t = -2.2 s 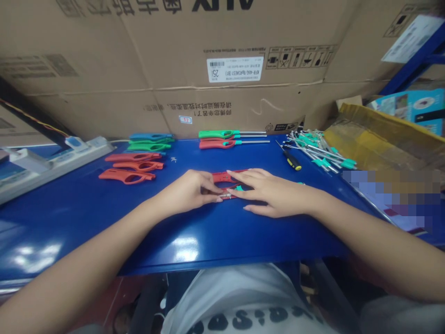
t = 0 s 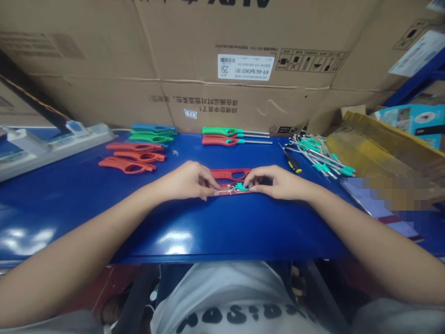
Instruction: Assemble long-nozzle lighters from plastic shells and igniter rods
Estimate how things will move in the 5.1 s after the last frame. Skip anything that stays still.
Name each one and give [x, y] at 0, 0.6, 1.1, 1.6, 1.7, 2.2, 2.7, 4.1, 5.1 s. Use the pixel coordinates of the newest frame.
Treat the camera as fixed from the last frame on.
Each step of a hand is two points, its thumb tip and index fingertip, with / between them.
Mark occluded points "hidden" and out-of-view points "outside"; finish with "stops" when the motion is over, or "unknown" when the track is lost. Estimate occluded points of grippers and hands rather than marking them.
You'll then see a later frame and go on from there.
red lighter body with green trigger and metal nozzle: [232, 189] [237, 187] [239, 187] [239, 186] [239, 186] [236, 189] [236, 189] [234, 191] [236, 180]
red plastic shell half: [228, 173] [228, 173] [228, 173] [228, 173] [233, 169] [238, 162] [237, 177] [234, 186] [236, 176]
left hand: [220, 194]/[221, 192] [230, 201]/[241, 195] [229, 198]/[240, 192] [228, 195]/[240, 192] [229, 196]/[241, 192] [224, 176]/[232, 168] [227, 189]/[231, 179] [220, 195]/[218, 192] [230, 186]/[230, 170]
right hand: [250, 190]/[245, 189] [251, 189]/[245, 187] [257, 188]/[260, 186] [253, 177]/[245, 176] [255, 174]/[242, 175] [255, 170]/[257, 170] [250, 182]/[243, 168] [245, 194]/[240, 182] [250, 175]/[253, 179]

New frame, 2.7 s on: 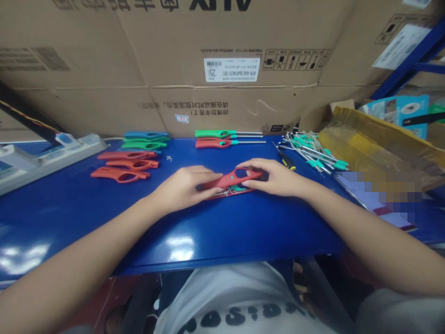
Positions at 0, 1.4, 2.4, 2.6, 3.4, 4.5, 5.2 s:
red lighter body with green trigger and metal nozzle: [231, 192] [230, 193] [231, 182] [230, 186] [231, 183] [223, 186] [227, 187]
red plastic shell half: [229, 180] [228, 189] [229, 178] [229, 183] [229, 181] [222, 185] [225, 187]
left hand: [221, 192]/[225, 181] [216, 198]/[214, 195] [224, 188]/[224, 172] [225, 194]/[224, 180] [221, 191]/[220, 187] [221, 193]/[214, 196] [222, 192]/[225, 186]
right hand: [244, 183]/[237, 169] [241, 195]/[235, 184] [245, 176]/[248, 180] [242, 182]/[244, 186] [246, 185]/[250, 186] [239, 189]/[241, 186] [245, 189]/[248, 189]

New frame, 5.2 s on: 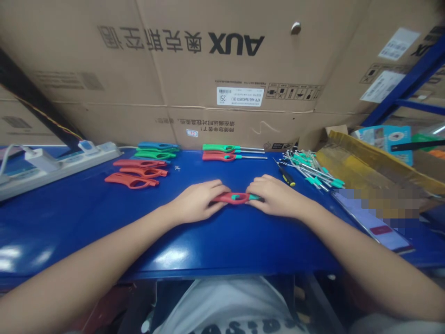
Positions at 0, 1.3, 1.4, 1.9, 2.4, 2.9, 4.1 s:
red lighter body with green trigger and metal nozzle: [231, 199] [233, 204] [233, 204] [235, 204] [245, 204] stops
red plastic shell half: [229, 198] [232, 203] [232, 203] [235, 202] [245, 203] stops
black and yellow screwdriver: [286, 177] [202, 167] [202, 167] [209, 159] [252, 161] [255, 165] [258, 167]
left hand: [226, 203]/[229, 197] [223, 210]/[233, 201] [223, 210]/[234, 201] [227, 212]/[234, 201] [235, 213]/[237, 190] [231, 196]/[231, 196] [233, 205]/[233, 206]
right hand: [247, 201]/[250, 201] [196, 165]/[192, 169] [196, 166]/[192, 169] [206, 153]/[204, 158] [262, 136]/[254, 154] [266, 137]/[257, 157] [255, 154]/[260, 159]

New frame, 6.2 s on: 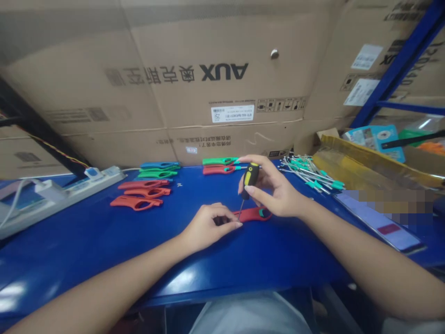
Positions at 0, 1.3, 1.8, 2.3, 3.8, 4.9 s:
black and yellow screwdriver: [250, 183] [254, 177] [253, 179] [248, 185] [241, 189] [237, 187]
left hand: [242, 225]/[240, 225] [238, 214]/[236, 216] [237, 229]/[239, 211] [236, 229]/[239, 214] [235, 228]/[233, 221] [236, 227]/[234, 220]
right hand: [246, 190]/[240, 163] [243, 184]/[251, 157] [244, 184]/[249, 158] [240, 193]/[241, 167] [236, 202]/[232, 170] [231, 201]/[221, 173]

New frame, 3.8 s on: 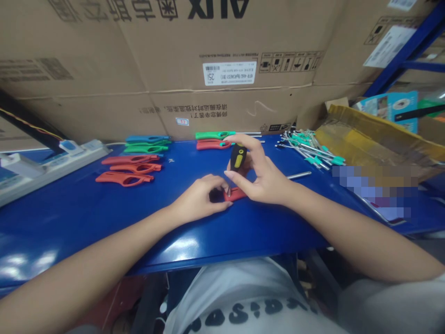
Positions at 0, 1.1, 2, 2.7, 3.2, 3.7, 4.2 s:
black and yellow screwdriver: [236, 162] [232, 161] [235, 161] [230, 161] [235, 162] [225, 159] [232, 154]
right hand: [230, 177]/[226, 139] [225, 176]/[214, 144] [221, 172]/[220, 146] [229, 159]/[216, 145] [225, 161]/[216, 145] [233, 161]/[212, 141] [229, 165]/[222, 143]

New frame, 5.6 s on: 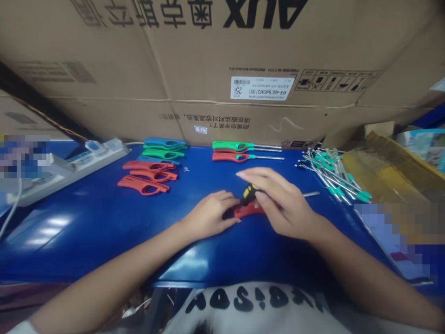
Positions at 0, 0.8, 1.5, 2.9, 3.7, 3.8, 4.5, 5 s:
red lighter body with green trigger and metal nozzle: [248, 211] [245, 207] [243, 208] stops
red plastic shell half: [247, 210] [244, 206] [243, 207] stops
black and yellow screwdriver: [248, 196] [245, 191] [239, 191] [241, 189] [236, 196] [237, 196] [240, 192] [238, 193]
right hand: [256, 198]/[237, 179] [247, 190]/[236, 174] [237, 196]/[226, 179] [245, 188]/[229, 176] [239, 196]/[226, 185] [241, 195]/[225, 186] [244, 192]/[229, 179] [242, 194]/[225, 180]

